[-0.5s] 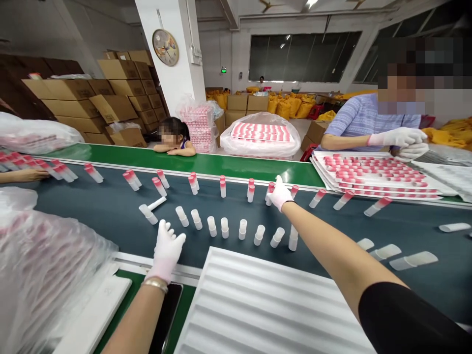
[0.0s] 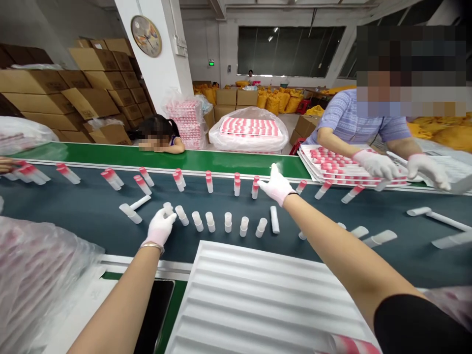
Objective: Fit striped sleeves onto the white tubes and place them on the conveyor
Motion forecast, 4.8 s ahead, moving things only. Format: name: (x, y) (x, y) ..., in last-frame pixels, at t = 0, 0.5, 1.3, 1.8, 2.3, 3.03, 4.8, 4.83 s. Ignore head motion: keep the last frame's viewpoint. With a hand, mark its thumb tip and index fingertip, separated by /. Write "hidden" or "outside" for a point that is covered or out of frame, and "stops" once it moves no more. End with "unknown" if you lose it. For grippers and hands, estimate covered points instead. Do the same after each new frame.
white tube: (168, 209) (225, 266) (289, 310) (294, 346) (289, 326) (275, 337) (259, 198) (259, 198)
pink and white sleeve: hidden hidden (325, 308) (310, 336) (297, 324) (280, 337) (261, 188) (261, 188)
bunch of three white tubes: (244, 226) (244, 226) (244, 226) (244, 226) (244, 226) (244, 226) (185, 226) (187, 226)
left hand: (176, 215)/(172, 210) (211, 256)/(207, 264) (277, 305)/(282, 293) (291, 349)/outside (286, 327)/(289, 323) (276, 333)/(284, 331) (194, 230)/(188, 215) (194, 229)/(190, 215)
right hand: (261, 185)/(269, 178) outside (324, 305)/(314, 294) (294, 348)/(280, 314) (287, 329)/(286, 327) (272, 338)/(281, 346) (197, 230)/(203, 231) (195, 229)/(201, 231)

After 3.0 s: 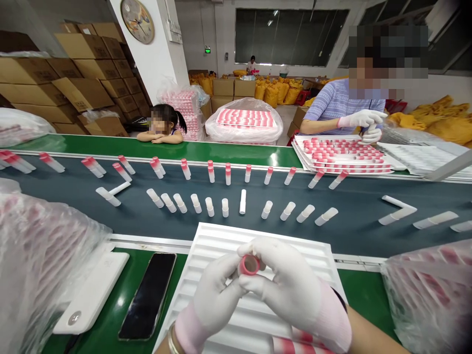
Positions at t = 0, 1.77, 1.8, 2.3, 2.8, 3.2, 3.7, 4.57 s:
white tube: (246, 266) (247, 181) stops
pink and white sleeve: (249, 265) (248, 172) stops
bunch of three white tubes: (209, 206) (186, 205) (188, 204) (216, 286) (267, 311) stops
white tube: (243, 202) (243, 202) (243, 202) (243, 202) (228, 194) (221, 187) (274, 250) hidden
pink and white sleeve: hidden hidden hidden (328, 300) (335, 299) (335, 298) (294, 215) (302, 219)
left hand: (253, 274)/(259, 275) (191, 213)/(185, 200) (191, 212)/(187, 200) (212, 308)/(213, 278) (229, 198)/(222, 192) (218, 198)/(215, 193) (260, 259)/(263, 242) unknown
right hand: (248, 274)/(253, 276) (194, 212)/(199, 213) (192, 211)/(197, 213) (229, 303)/(228, 278) (352, 307)/(344, 307) (341, 302)/(334, 304) (290, 220)/(282, 205) (283, 222)/(285, 208)

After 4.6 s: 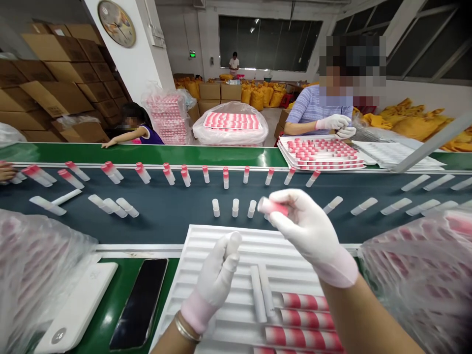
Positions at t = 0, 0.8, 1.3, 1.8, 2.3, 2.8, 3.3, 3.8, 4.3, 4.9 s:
white tube: hidden (235, 255) (224, 249) (192, 236) (226, 178) (221, 176) stops
pink and white sleeve: (273, 207) (241, 251) (225, 246) (189, 233) (228, 169) (220, 168) stops
white tube: (216, 207) (216, 207) (216, 207) (216, 207) (216, 207) (188, 203) (228, 225) (244, 242) (240, 257) (239, 235)
pink and white sleeve: hidden hidden hidden hidden hidden (280, 285) (274, 269) (261, 239) (252, 262) (245, 240)
right hand: (265, 215)/(266, 203) (237, 267)/(238, 263) (232, 265)/(232, 264) (208, 251)/(208, 252) (231, 173)/(235, 166) (263, 216)/(266, 220) unknown

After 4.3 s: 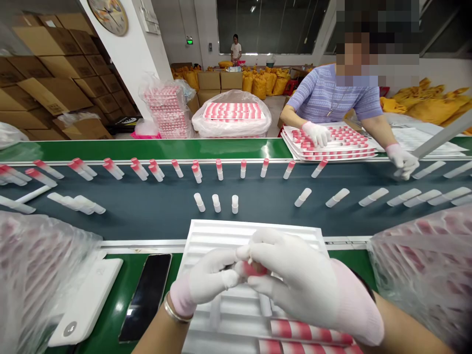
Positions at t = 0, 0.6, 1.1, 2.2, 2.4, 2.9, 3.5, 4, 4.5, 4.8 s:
white tube: (239, 268) (238, 248) (228, 253) (218, 178) (217, 173) stops
pink and white sleeve: (254, 267) (245, 245) (232, 250) (217, 170) (216, 165) stops
white tube: (199, 203) (199, 203) (199, 203) (176, 200) (166, 203) (222, 234) (244, 244) (239, 250) (232, 251) (230, 250)
pink and white sleeve: hidden hidden hidden hidden (302, 284) (311, 295) (263, 240) (245, 246) (236, 247) (234, 246)
left hand: (243, 274)/(244, 278) (243, 256)/(248, 260) (245, 266)/(243, 273) (184, 207)/(180, 199) (179, 205)/(176, 201) (229, 241)/(225, 250) (244, 251)/(253, 241) (246, 258)/(251, 256) (241, 258)/(240, 269) (241, 259)/(247, 255)
right hand: (254, 271)/(258, 276) (239, 257)/(242, 254) (233, 267)/(238, 265) unknown

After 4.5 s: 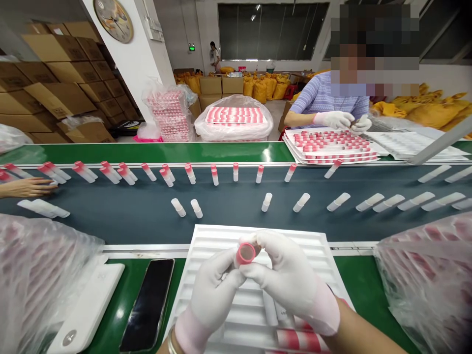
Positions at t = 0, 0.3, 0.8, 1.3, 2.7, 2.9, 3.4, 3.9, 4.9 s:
white tube: (243, 257) (241, 256) (222, 204) (225, 178) (198, 176) stops
pink and white sleeve: (246, 253) (244, 252) (226, 193) (225, 169) (196, 168) stops
white tube: (178, 207) (178, 207) (178, 207) (165, 205) (255, 259) (253, 257) (248, 270) (240, 272) (252, 178)
pink and white sleeve: hidden hidden hidden hidden (277, 263) (270, 256) (254, 269) (244, 271) (253, 169)
white tube: (196, 208) (196, 208) (196, 208) (196, 208) (196, 208) (196, 208) (196, 208) (196, 208) (147, 208)
left hand: (249, 264)/(248, 276) (249, 265)/(255, 260) (187, 229)/(160, 208) (172, 212)/(169, 206) (256, 261)/(262, 251) (256, 264)/(261, 245) (256, 274)/(255, 285) (253, 277)/(248, 290) (161, 208)/(148, 207)
right hand: (244, 265)/(242, 263) (244, 263)/(236, 247) (225, 200)/(228, 175) (221, 166)/(227, 163) (272, 263)/(269, 269) (258, 260)/(254, 247) (247, 280)/(244, 265) (245, 280)/(236, 250) (255, 175)/(262, 163)

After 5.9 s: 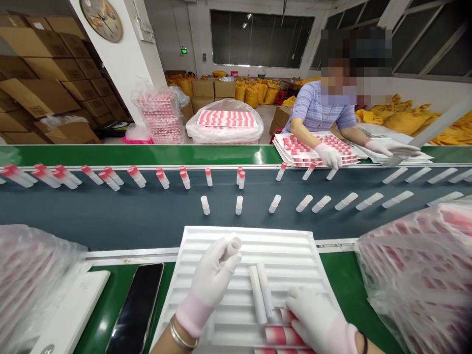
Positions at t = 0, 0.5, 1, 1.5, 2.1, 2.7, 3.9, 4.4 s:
white tube: (232, 247) (239, 260) (238, 257) (238, 268) (227, 284) (207, 266) (252, 178) (249, 179)
pink and white sleeve: (289, 316) (285, 275) (250, 258) (242, 267) (235, 281) (217, 265) (253, 168) (250, 171)
white tube: (205, 205) (205, 205) (205, 205) (205, 205) (205, 205) (205, 205) (167, 203) (194, 227)
left hand: (235, 254)/(236, 261) (242, 260)/(240, 263) (244, 262)/(248, 260) (243, 272)/(246, 277) (248, 289)/(251, 297) (232, 270)/(237, 276) (177, 208)/(169, 203) (202, 232)/(201, 227)
right hand: (302, 316)/(295, 321) (282, 280)/(282, 282) (250, 264)/(247, 263) (236, 276)/(234, 262) (245, 311)/(220, 281) (221, 285)/(220, 248) (252, 172)/(259, 165) (304, 286)/(302, 293)

